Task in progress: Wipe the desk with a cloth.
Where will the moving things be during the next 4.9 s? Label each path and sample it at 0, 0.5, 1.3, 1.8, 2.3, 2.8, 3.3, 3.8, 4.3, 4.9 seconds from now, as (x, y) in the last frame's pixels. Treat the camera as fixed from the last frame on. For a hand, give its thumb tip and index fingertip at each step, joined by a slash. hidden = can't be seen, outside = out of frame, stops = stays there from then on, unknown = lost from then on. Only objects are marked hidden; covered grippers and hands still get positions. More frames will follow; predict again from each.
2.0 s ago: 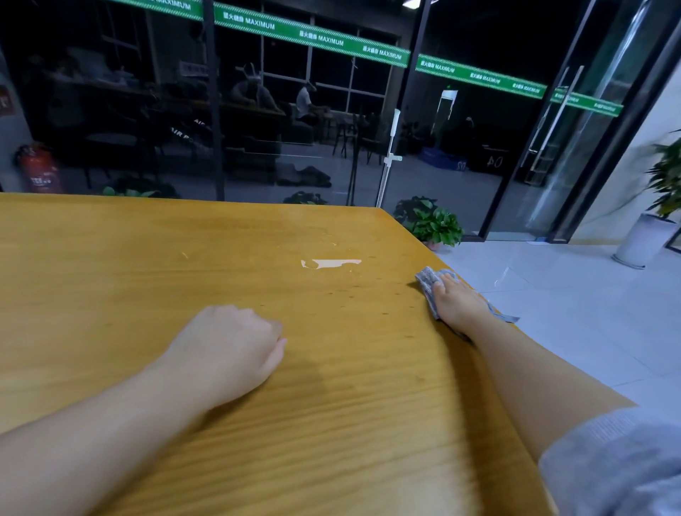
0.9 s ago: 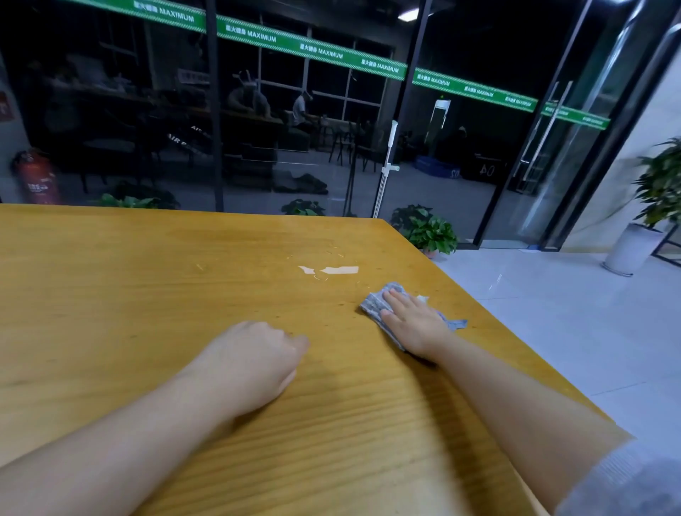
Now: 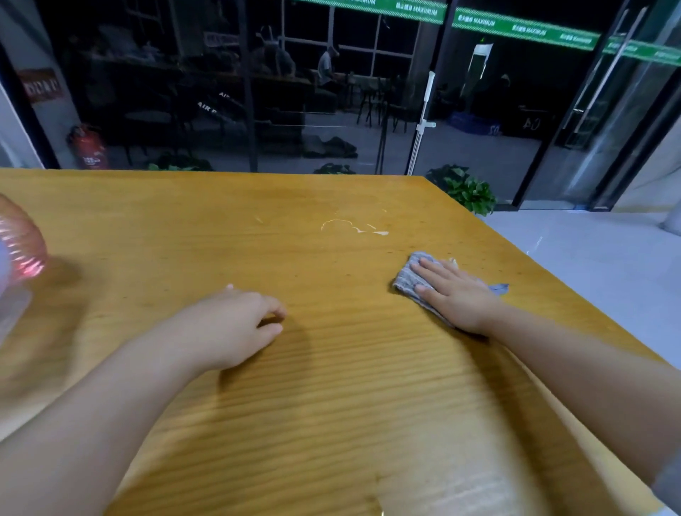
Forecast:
gray striped cloth: (431, 285) (426, 370) (281, 491) (350, 332) (415, 372) (332, 483) (300, 408) (370, 306) (429, 275) (441, 249)
left hand: (285, 313)/(296, 302) (283, 331)/(296, 307) (261, 302)/(276, 273) (262, 309)/(274, 279) (267, 316)/(279, 288) (267, 318)/(277, 290) (263, 314)/(274, 286) (264, 322)/(274, 293) (252, 321)/(262, 290) (255, 299)/(256, 260)
right hand: (417, 283)/(410, 262) (417, 377)/(383, 351) outside/(214, 474) (331, 339)/(314, 309) (396, 383)/(369, 354) outside/(273, 469) (272, 439)/(254, 382) (347, 304)/(343, 280) (413, 265)/(412, 251) (445, 236)/(444, 245)

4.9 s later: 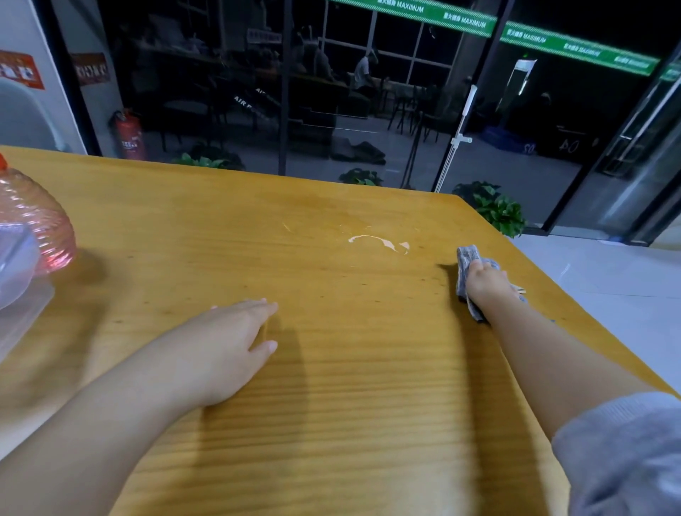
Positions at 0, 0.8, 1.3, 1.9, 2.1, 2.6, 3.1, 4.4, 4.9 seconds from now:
gray striped cloth: (476, 279) (455, 247) (420, 242) (368, 239) (347, 238) (308, 234) (281, 240) (432, 238) (423, 223)
left hand: (280, 323)/(284, 278) (294, 315)/(310, 285) (283, 354)/(293, 346) (277, 305)/(292, 294) (276, 304)/(290, 295) (274, 307)/(288, 300) (275, 306)/(289, 301) (275, 318)/(288, 321) (275, 314)/(287, 324)
right hand: (482, 266)/(478, 274) (467, 237)/(456, 249) (422, 225)/(415, 236) (365, 224)/(362, 225) (344, 222)/(342, 225) (302, 219)/(301, 215) (268, 231)/(263, 222) (446, 215)/(439, 224) (436, 202)/(433, 215)

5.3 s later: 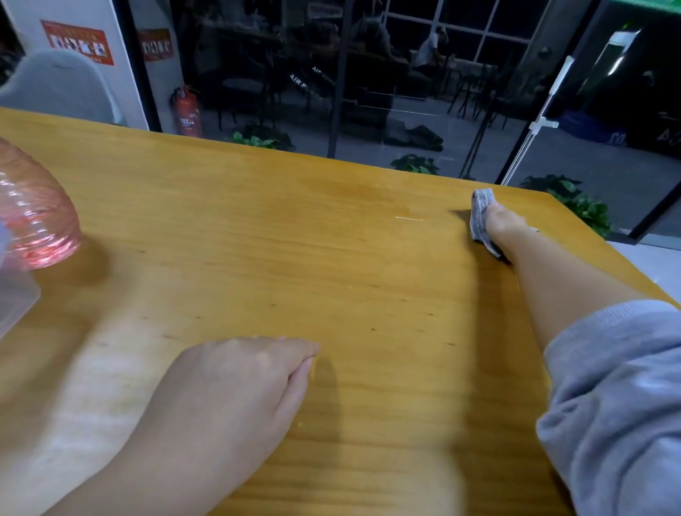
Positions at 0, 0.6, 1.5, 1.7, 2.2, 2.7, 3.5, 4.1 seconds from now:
gray striped cloth: (483, 221) (444, 215) (372, 201) (358, 201) (331, 219) (326, 265) (374, 312) (550, 253)
right hand: (491, 207)/(492, 219) (453, 197)/(458, 203) (372, 185)/(381, 185) (355, 186)/(356, 179) (327, 205)/(322, 198) (322, 259)/(311, 243) (375, 282)/(357, 305) (583, 223)/(549, 246)

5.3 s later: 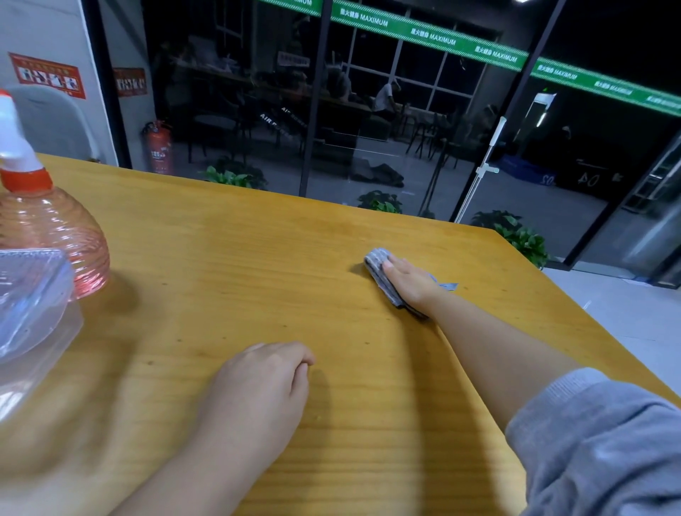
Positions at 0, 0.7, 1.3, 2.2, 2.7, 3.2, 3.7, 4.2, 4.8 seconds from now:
gray striped cloth: (392, 279) (341, 305) (400, 304) (413, 256) (363, 242) (318, 249) (305, 304) (407, 298) (349, 275)
left hand: (306, 345)/(322, 339) (316, 355)/(328, 340) (313, 357)/(320, 327) (278, 373)/(304, 365) (279, 372)/(304, 377) (280, 365)/(304, 369) (280, 378)/(299, 367) (294, 346)/(298, 345) (287, 372)/(287, 383)
right hand: (388, 261)/(388, 257) (333, 305)/(322, 286) (392, 304)/(386, 285) (407, 249)/(414, 244) (361, 231)/(369, 228) (311, 243)/(313, 233) (299, 313)/(284, 290) (400, 297)/(396, 280) (341, 273)/(338, 256)

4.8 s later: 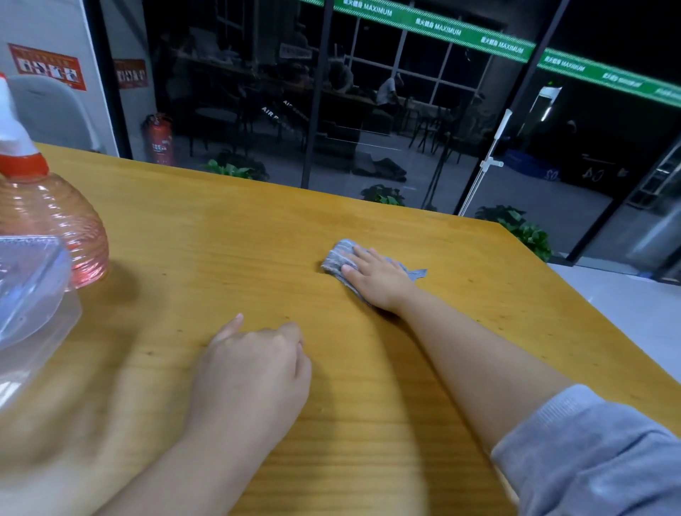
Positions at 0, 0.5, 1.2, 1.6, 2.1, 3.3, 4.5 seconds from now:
gray striped cloth: (353, 267) (354, 291) (387, 251) (342, 271) (308, 328) (423, 283) (301, 334)
left hand: (291, 363)/(291, 375) (291, 352)/(290, 366) (295, 371)/(290, 383) (302, 338)/(301, 337) (268, 407)/(286, 357) (229, 366)/(165, 434) (214, 376)/(169, 421)
right hand: (345, 265)/(342, 248) (347, 289)/(339, 270) (383, 243)/(384, 234) (333, 269)/(329, 252) (298, 334)/(283, 305) (434, 261)/(436, 276) (300, 300)/(282, 331)

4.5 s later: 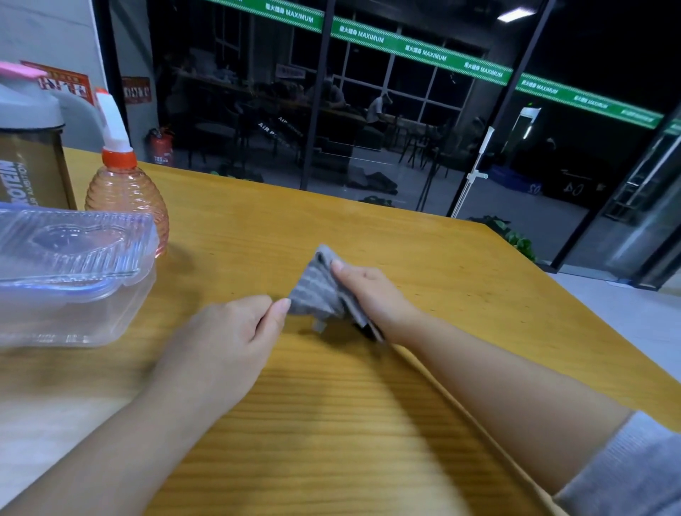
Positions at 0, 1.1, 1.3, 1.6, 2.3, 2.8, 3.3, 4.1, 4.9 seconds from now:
gray striped cloth: (331, 293) (374, 241) (366, 243) (339, 258) (365, 266) (391, 259) (344, 290) (348, 388) (434, 295)
left hand: (287, 298)/(255, 330) (298, 307)/(256, 340) (296, 307)/(254, 339) (294, 307)/(254, 338) (285, 308)/(249, 336) (287, 311)/(255, 335) (270, 298)/(236, 335) (290, 320)/(272, 360) (301, 322)/(282, 362)
right hand: (331, 264)/(315, 292) (373, 244)/(378, 234) (362, 245)/(357, 233) (337, 267)/(324, 249) (369, 258)/(350, 249) (393, 261)/(385, 253) (350, 301)/(328, 281) (357, 421)/(330, 370) (432, 275)/(421, 282)

